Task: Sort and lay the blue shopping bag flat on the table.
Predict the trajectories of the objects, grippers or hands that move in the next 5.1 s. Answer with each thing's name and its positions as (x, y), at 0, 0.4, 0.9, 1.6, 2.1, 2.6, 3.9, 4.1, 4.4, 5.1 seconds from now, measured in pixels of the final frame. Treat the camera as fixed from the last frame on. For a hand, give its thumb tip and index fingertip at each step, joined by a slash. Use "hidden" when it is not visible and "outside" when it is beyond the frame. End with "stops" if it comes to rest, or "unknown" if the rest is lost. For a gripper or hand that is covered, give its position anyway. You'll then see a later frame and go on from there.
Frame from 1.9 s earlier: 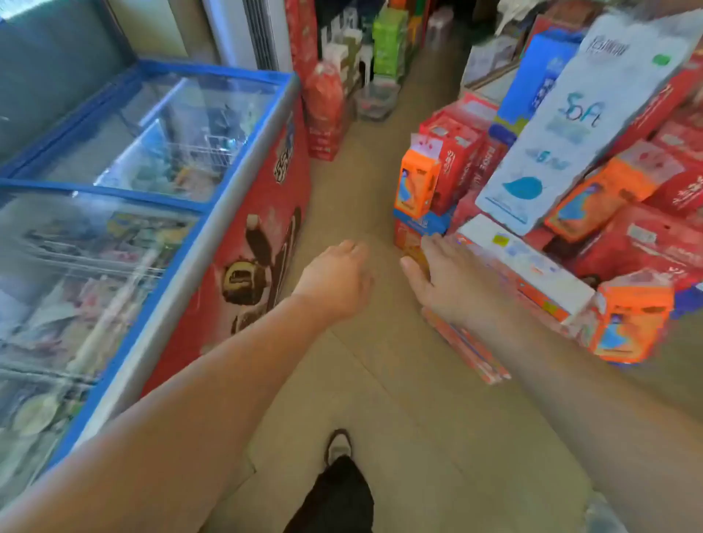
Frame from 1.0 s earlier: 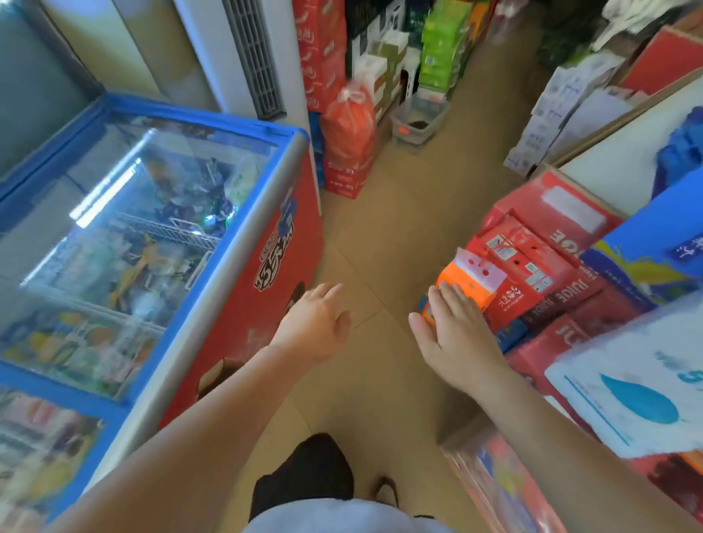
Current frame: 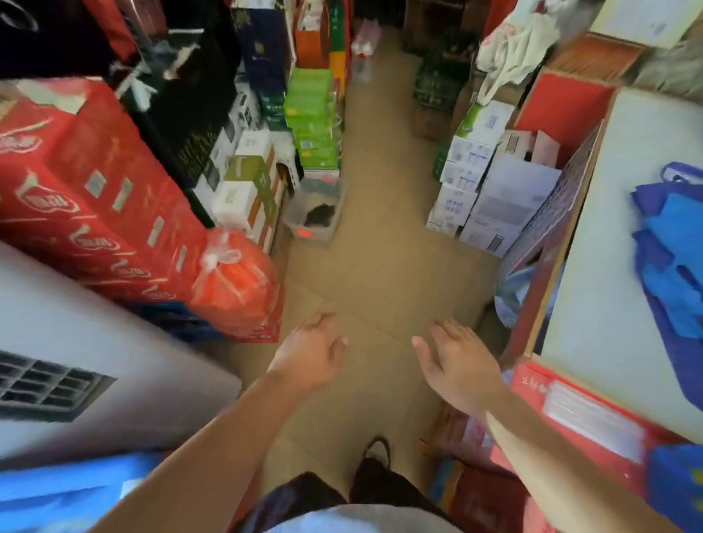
light blue shopping bag: (681, 253) (681, 253) (681, 253) (681, 253) (681, 253) outside outside (702, 314) outside (648, 168)
left hand: (342, 339)/(332, 314) (375, 210)/(366, 205) (458, 133)/(459, 124) (612, 97)/(624, 90) (697, 158)/outside outside outside (702, 238)/(691, 234) outside (645, 106)/(644, 106)
right hand: (417, 340)/(429, 332) (429, 216)/(440, 225) (500, 149)/(511, 153) (647, 134)/(654, 142) outside (671, 268)/(687, 289) outside (664, 276)/(670, 301) (665, 289)/(682, 321) (660, 152)/(666, 168)

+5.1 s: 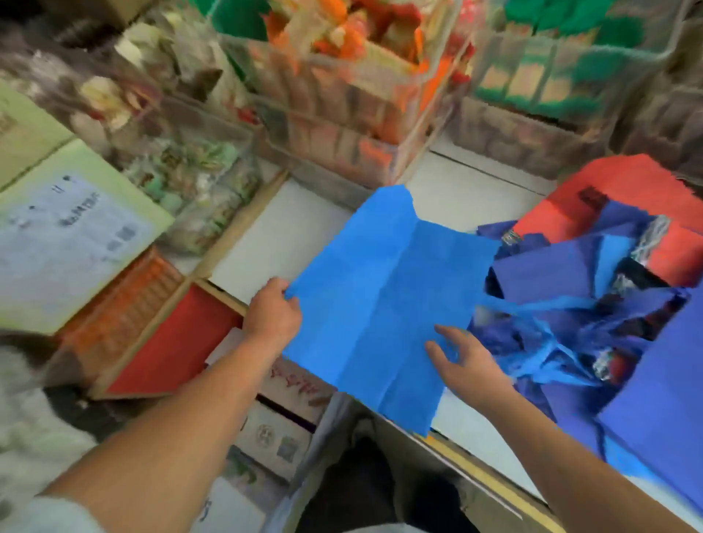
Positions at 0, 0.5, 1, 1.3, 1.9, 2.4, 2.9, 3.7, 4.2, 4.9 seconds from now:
light blue shopping bag: (384, 308) (335, 248) (324, 255) (334, 259) (280, 259) stops
dark blue shopping bag: (665, 396) (665, 396) (665, 396) (665, 396) (665, 396) outside (681, 351) (624, 332) outside outside
light blue shopping bag: (613, 258) (613, 258) (613, 258) (613, 258) (613, 258) (613, 258) (613, 258) (613, 258) (613, 258) (643, 431)
left hand: (294, 304)/(288, 300) (315, 325)/(304, 300) (398, 326)/(379, 305) (347, 335)/(335, 322) (482, 341)/(470, 330) (628, 411)/(616, 415) (597, 382)/(604, 381) (581, 385)/(582, 388) (643, 402)/(630, 389) (642, 394)/(626, 400)
right hand: (426, 344)/(436, 328) (336, 313)/(343, 296) (433, 324)/(435, 312) (374, 331)/(378, 315) (534, 365)/(529, 359) outside (693, 432)/(696, 415) outside outside (665, 422)/(666, 385)

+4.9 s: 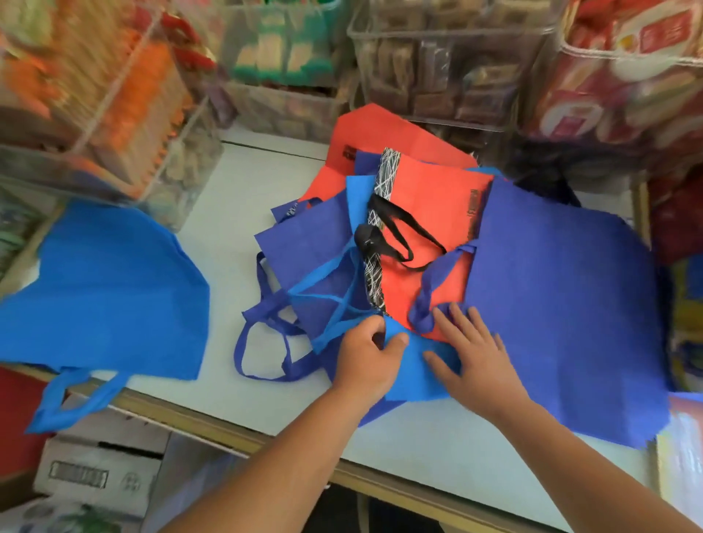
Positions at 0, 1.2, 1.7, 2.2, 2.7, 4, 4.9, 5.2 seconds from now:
light blue shopping bag: (412, 368) (158, 296) (217, 293) (143, 292) (98, 314) stops
red printed shopping bag: (426, 231) (426, 231) (426, 231) (426, 231) (426, 231) (426, 231) (426, 231) (391, 305)
dark blue shopping bag: (310, 258) (310, 258) (310, 258) (310, 258) (310, 258) (338, 302) (303, 427) (303, 427)
left hand: (399, 335)/(380, 346) (42, 372)/(22, 389) (112, 340)/(110, 349) (143, 343)/(140, 318) (163, 338)/(149, 316) (318, 253)/(316, 248) (279, 408)/(265, 384) (353, 354)/(350, 354)
right hand: (430, 354)/(436, 318) (231, 366)/(223, 349) (263, 344)/(270, 317) (174, 337)/(190, 326) (208, 336)/(222, 329) (412, 309)/(428, 282) (439, 405)/(455, 389) (459, 391)/(466, 378)

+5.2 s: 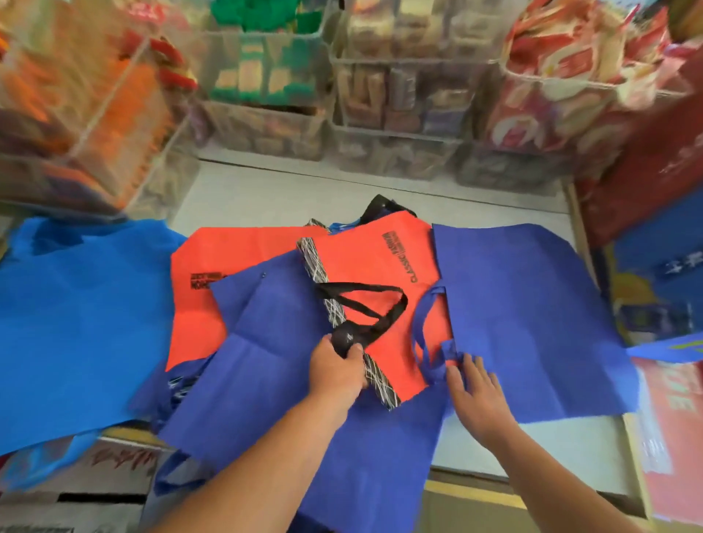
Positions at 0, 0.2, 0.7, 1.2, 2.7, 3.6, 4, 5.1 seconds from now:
red printed shopping bag: (379, 302) (359, 240) (332, 222) stops
dark blue shopping bag: (297, 396) (297, 396) (307, 390) (338, 433) (540, 314) (526, 309) stops
red printed shopping bag: hidden hidden hidden hidden (360, 416) (313, 234) stops
dark blue shopping bag: (236, 291) (236, 291) (236, 291) (236, 291) (236, 291) (236, 291) (326, 377) (525, 337)
red printed shopping bag: (214, 269) (214, 269) (214, 269) (214, 269) (214, 269) (214, 269) (214, 269) (270, 332)
left hand: (356, 344)/(353, 344) (303, 269)/(307, 271) (267, 345)/(248, 335) (239, 384)/(222, 396) (276, 413)/(255, 424) (228, 298)/(218, 302) (261, 372)/(259, 381) (274, 403)/(256, 390)
right hand: (453, 369)/(455, 360) (469, 355)/(472, 343) (384, 352)/(402, 329) (423, 426)/(452, 405) (493, 376)/(514, 360) (373, 333)/(384, 323) (366, 394)/(378, 369) (433, 419)/(441, 377)

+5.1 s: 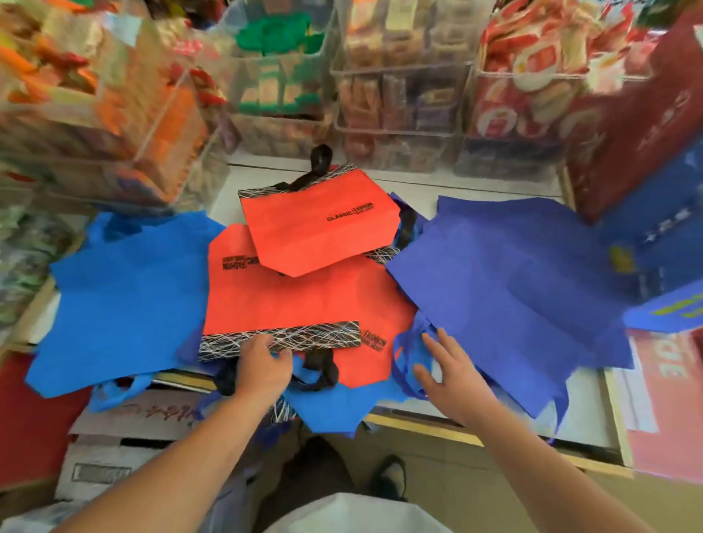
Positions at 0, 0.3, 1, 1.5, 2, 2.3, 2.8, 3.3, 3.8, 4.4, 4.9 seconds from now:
dark blue shopping bag: (500, 297) (483, 267) stops
red printed shopping bag: (283, 297) (287, 299) (156, 267) (307, 196) (315, 209) (309, 227) (328, 234) (310, 265) stops
red printed shopping bag: (379, 324) (379, 324) (379, 324) (379, 324) (336, 330) (338, 341) (354, 341) (357, 333) (197, 257) (292, 174) (306, 213)
pair of light blue shopping bags: (335, 404) (335, 404) (335, 404) (335, 404) (335, 404) (335, 404) (335, 404) (335, 404) (335, 404) (335, 404) (315, 357)
left hand: (286, 353)/(273, 345) (237, 337)/(215, 339) (49, 319)/(54, 308) (228, 227)/(228, 224) (264, 286)/(262, 296) (282, 304)/(266, 298) (297, 319)/(283, 322) (279, 313)/(283, 315) (67, 194)/(59, 176) (211, 209)/(211, 203) (249, 329)/(240, 328)
right hand: (418, 366)/(428, 334) (424, 331)/(439, 318) (251, 274)/(248, 270) (380, 232)/(384, 221) (373, 231)/(392, 240) (367, 275)/(363, 271) (396, 251)/(394, 256) (406, 318)/(420, 316) (225, 277)/(240, 297) (300, 221)/(295, 206) (328, 330)/(342, 304)

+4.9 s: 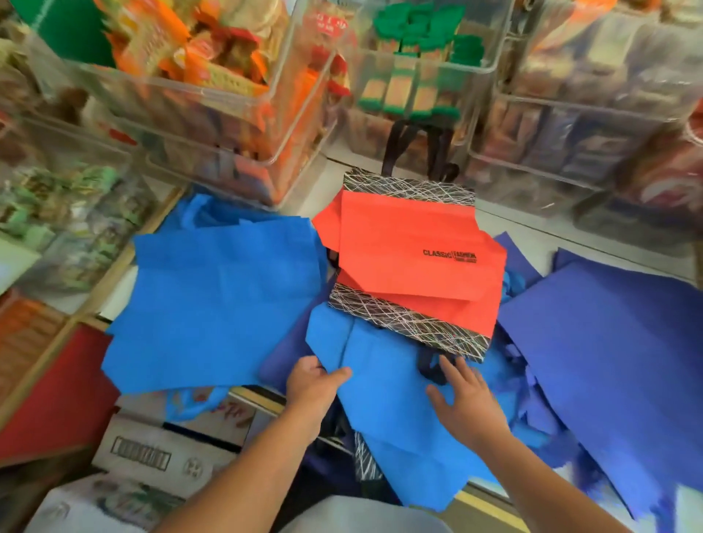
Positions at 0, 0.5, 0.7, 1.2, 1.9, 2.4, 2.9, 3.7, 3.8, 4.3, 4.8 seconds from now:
pair of light blue shopping bags: (401, 407) (420, 398) (360, 423) (224, 358) (181, 323) stops
red printed shopping bag: hidden hidden (452, 414) (452, 414) (452, 414) (439, 402) (509, 397) stops
dark blue shopping bag: (286, 357) (286, 357) (286, 357) (286, 357) (286, 357) (286, 357) (367, 392) (421, 381) (408, 352) (573, 284) (665, 370)
left hand: (349, 370)/(338, 365) (330, 362)/(332, 378) (242, 396)/(250, 408) (87, 275)/(94, 288) (311, 351)/(307, 342) (409, 408)/(378, 424) (347, 423)/(338, 410) (442, 391)/(449, 408) (461, 386)/(469, 365) (542, 370)/(517, 328) (480, 386)/(475, 377)
right hand: (429, 388)/(442, 357) (485, 375)/(495, 363) (443, 394)/(455, 366) (271, 352)/(284, 323) (350, 353)/(355, 340) (505, 414)/(512, 386) (424, 449)/(447, 395) (463, 426)/(469, 421) (482, 399)/(496, 415) (692, 344)/(678, 357) (647, 412)/(692, 419)

